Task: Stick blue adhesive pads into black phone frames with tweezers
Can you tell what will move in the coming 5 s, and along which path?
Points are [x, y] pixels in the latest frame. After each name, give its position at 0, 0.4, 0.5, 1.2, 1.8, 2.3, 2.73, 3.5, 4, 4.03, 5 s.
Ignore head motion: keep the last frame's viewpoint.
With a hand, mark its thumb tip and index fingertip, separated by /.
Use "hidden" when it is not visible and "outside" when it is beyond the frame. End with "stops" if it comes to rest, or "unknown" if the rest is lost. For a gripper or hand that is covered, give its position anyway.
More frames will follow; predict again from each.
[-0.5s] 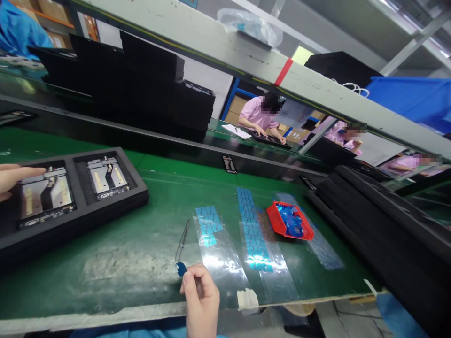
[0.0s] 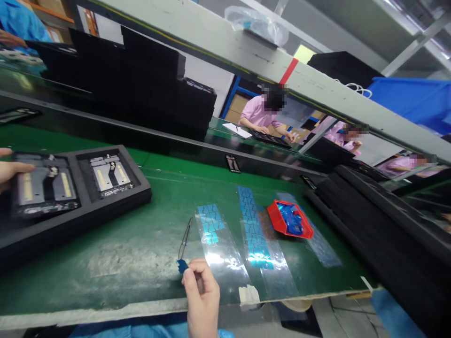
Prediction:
blue adhesive pad: [183, 267] [171, 259] [167, 261] [157, 259] [157, 258] [157, 259] [158, 262] [158, 266] [157, 269] [157, 269] [162, 262]
right hand: [189, 267]/[184, 276] [179, 260]/[177, 267] [173, 260]/[171, 267] [164, 260]/[161, 267] [163, 260]/[161, 267] [163, 259]/[160, 265] [163, 261]/[161, 266] [167, 263]/[162, 266] [163, 264]/[187, 248] [162, 264]/[186, 244] [167, 265]/[180, 248]

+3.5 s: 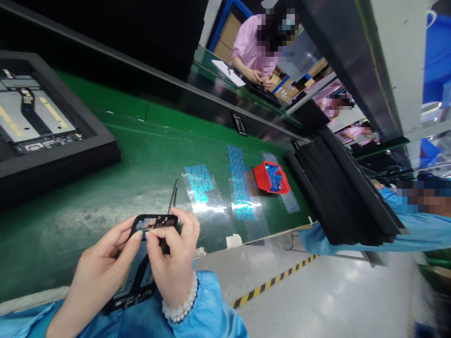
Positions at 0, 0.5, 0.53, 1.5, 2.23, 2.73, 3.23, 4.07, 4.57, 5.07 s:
black phone frame: [141, 263] [145, 258] [145, 258] [146, 260] [147, 257] [142, 261] [131, 267] [138, 258] [142, 259] [147, 260]
blue adhesive pad: [143, 236] [143, 240] [143, 240] [148, 232] [150, 230] [149, 232] [140, 226] [184, 232] hidden hidden
left hand: [143, 232]/[140, 218] [136, 242]/[135, 226] [137, 242]/[136, 225] [140, 241]/[148, 206] [139, 230]/[147, 205] [141, 236]/[146, 206] [141, 238]/[141, 211] [138, 230]/[132, 205] unknown
right hand: [154, 233]/[149, 236] [150, 233]/[178, 215] [148, 234]/[177, 211] [155, 235]/[168, 214] [160, 228]/[167, 214] [153, 237]/[163, 215] [147, 230]/[141, 226] [197, 239]/[190, 241] [301, 166]/[298, 170] [199, 226]/[184, 220]

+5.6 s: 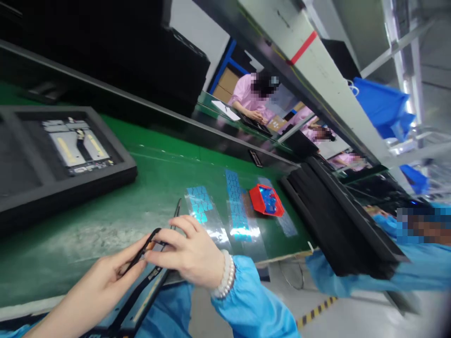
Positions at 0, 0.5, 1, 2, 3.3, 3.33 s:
black phone frame: [137, 289] outside hidden hidden hidden hidden
blue adhesive pad: hidden hidden hidden [203, 209] [181, 223] [179, 224]
left hand: [146, 259]/[152, 238] outside unknown

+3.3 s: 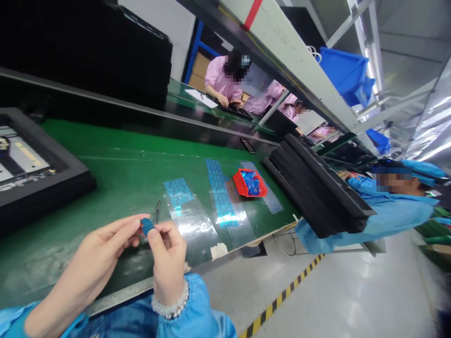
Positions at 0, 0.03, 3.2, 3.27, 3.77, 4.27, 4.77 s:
black phone frame: [16, 158] [16, 158] hidden hidden hidden [110, 302] [94, 321]
blue adhesive pad: [147, 225] [145, 226] [150, 212] [151, 216] [142, 221] [119, 249] [98, 281]
right hand: [151, 230]/[151, 228] [149, 230]/[149, 231] [153, 236]/[148, 217] [153, 238]/[148, 219] [152, 238]/[143, 223] [140, 256]/[120, 257] [127, 281]/[108, 279]

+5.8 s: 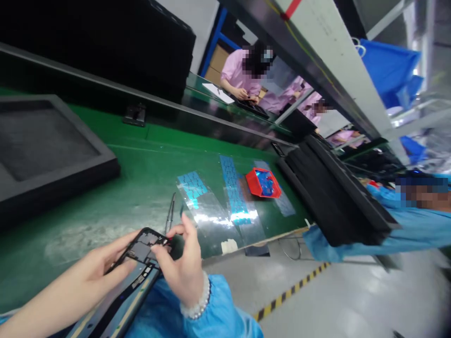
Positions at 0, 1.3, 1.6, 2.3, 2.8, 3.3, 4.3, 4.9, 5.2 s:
black phone frame: [127, 284] [135, 276] [134, 276] [134, 278] [135, 278] [142, 273] [151, 256] [152, 258] [152, 261]
blue adhesive pad: [181, 212] [150, 237] [148, 237] [148, 238] [148, 240] [149, 241] [148, 242] [154, 234] [154, 236]
left hand: [140, 255]/[149, 231] [152, 238]/[150, 220] unknown
right hand: [160, 246]/[183, 215] [158, 234]/[156, 246] [157, 235]/[155, 247] [157, 236]/[154, 247] [158, 237]/[154, 248] [158, 237]/[155, 243] [152, 237]/[180, 221] [150, 237]/[171, 220] [154, 239]/[171, 226]

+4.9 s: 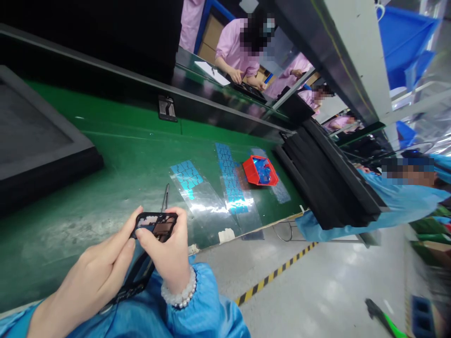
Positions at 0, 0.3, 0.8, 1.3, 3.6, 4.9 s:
black phone frame: [143, 255] [143, 258] [139, 258] [137, 261] [136, 256] [134, 273]
left hand: [131, 240]/[140, 208] [138, 242]/[145, 211] [138, 231]/[141, 223] [143, 239]/[143, 208] [136, 245]/[134, 216] [140, 252]/[140, 223]
right hand: [139, 233]/[162, 213] [144, 235]/[163, 220] [147, 235]/[161, 221] [159, 225]/[164, 206] [145, 238]/[139, 230] [145, 239]/[140, 245]

